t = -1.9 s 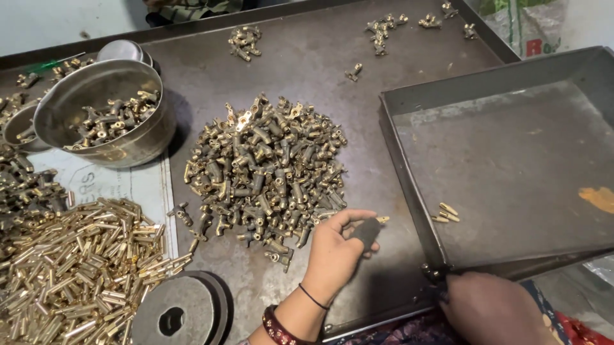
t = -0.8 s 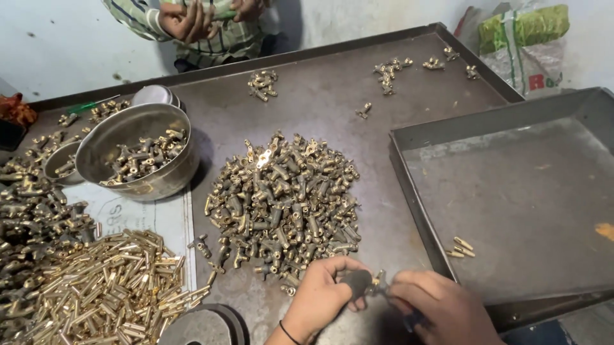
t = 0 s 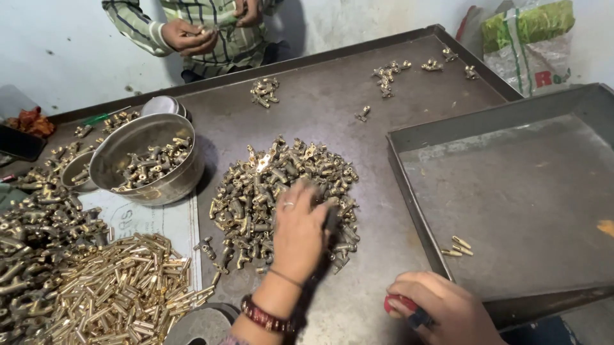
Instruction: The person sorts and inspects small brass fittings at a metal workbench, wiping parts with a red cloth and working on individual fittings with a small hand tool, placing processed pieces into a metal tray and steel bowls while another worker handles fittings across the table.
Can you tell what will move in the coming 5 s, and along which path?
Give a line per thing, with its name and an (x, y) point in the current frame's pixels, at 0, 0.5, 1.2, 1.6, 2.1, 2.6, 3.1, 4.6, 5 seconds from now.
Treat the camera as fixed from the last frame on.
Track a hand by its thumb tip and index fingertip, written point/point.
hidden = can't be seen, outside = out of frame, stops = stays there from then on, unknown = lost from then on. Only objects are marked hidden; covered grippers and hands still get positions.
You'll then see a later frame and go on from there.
red patterned cloth with blue strip: (401, 306) (410, 297) (421, 287) (405, 289) (473, 233) (448, 257) (420, 282) (407, 269) (416, 273)
small brass pin: (461, 242) hidden hidden hidden (353, 254) hidden hidden hidden hidden
left hand: (326, 231)/(333, 206) (409, 321)/(429, 286) (396, 280)/(403, 279) (388, 276)/(392, 284) (339, 244)/(354, 254) (382, 260)/(391, 272) (400, 279)/(406, 274) (389, 270)/(395, 276) (394, 272)/(396, 273)
right hand: (395, 304)/(396, 294) (460, 237)/(465, 231) (419, 302)/(408, 272) (408, 296)/(408, 277) (478, 229)/(478, 218) (466, 258)/(462, 248) (422, 295)/(408, 268) (407, 282)/(408, 260) (412, 278)/(414, 273)

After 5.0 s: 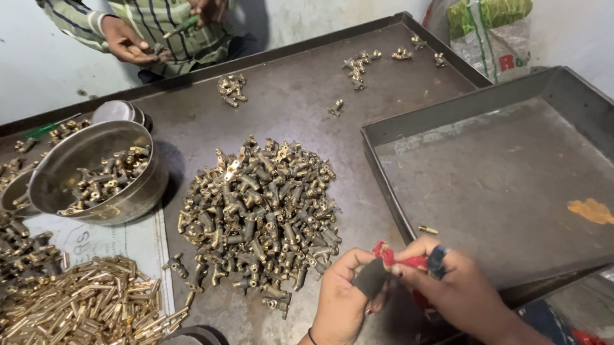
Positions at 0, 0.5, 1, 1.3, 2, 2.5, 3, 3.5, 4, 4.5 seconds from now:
red patterned cloth with blue strip: (403, 265) (417, 250) (428, 238) (424, 230) (413, 261) (426, 263) (413, 275) (402, 287) (405, 284) (408, 281)
small brass pin: (428, 230) hidden hidden hidden (389, 256) (359, 260) (377, 250) (386, 258) hidden hidden
left hand: (380, 268)/(383, 269) (348, 246)/(365, 267) (367, 253)/(380, 272) (380, 271)/(398, 267) (389, 270)/(388, 253) (351, 247)/(360, 249) (365, 266)/(376, 240) (368, 281)/(389, 252) (378, 274)/(383, 263) (378, 268)/(383, 264)
right hand: (400, 271)/(401, 266) (431, 249)/(433, 239) (434, 240)/(434, 217) (431, 236)/(437, 226) (402, 263)/(401, 247) (401, 287)/(395, 262) outside (403, 278)/(399, 270) (403, 271)/(400, 255) (411, 270)/(406, 254)

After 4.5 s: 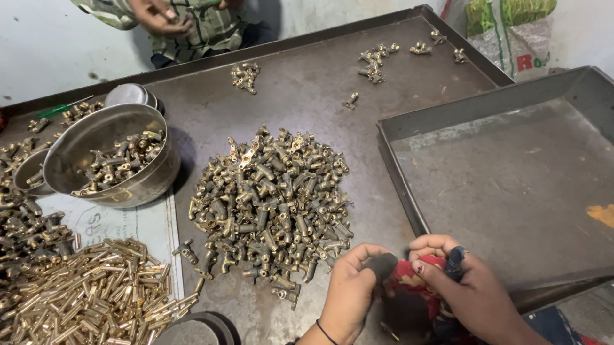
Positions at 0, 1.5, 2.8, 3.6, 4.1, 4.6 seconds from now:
left hand: (387, 262)/(392, 258) (384, 291)/(407, 258) (388, 282)/(402, 262) (252, 169)/(238, 143) (273, 186)/(266, 146) (366, 328)/(376, 322)

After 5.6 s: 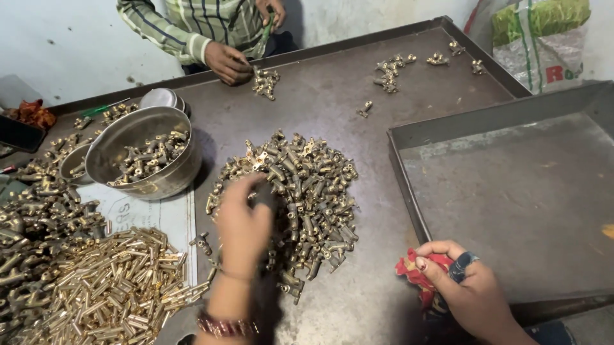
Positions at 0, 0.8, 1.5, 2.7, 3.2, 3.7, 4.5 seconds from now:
red patterned cloth with blue strip: (424, 272) (414, 281) (394, 260) (392, 256) (417, 255) (451, 282) (576, 228)
left hand: (264, 205)/(267, 180) (423, 307)/(420, 270) (391, 278)/(388, 261) (379, 270)/(378, 264) (380, 282)/(390, 247) (410, 307)/(421, 273) (551, 292)/(573, 247)
right hand: (422, 265)/(420, 257) (419, 292)/(393, 254) (545, 320)/(530, 274) unknown

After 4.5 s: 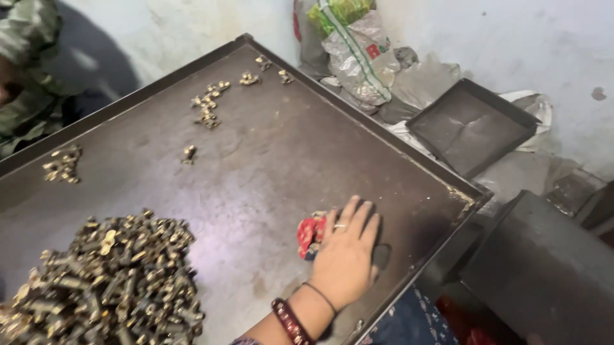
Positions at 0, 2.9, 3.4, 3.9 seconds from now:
red patterned cloth with blue strip: (313, 236) (332, 233) (344, 230) (344, 230)
left hand: (375, 262)/(373, 215) (334, 276)/(341, 259) outside/(205, 341) outside

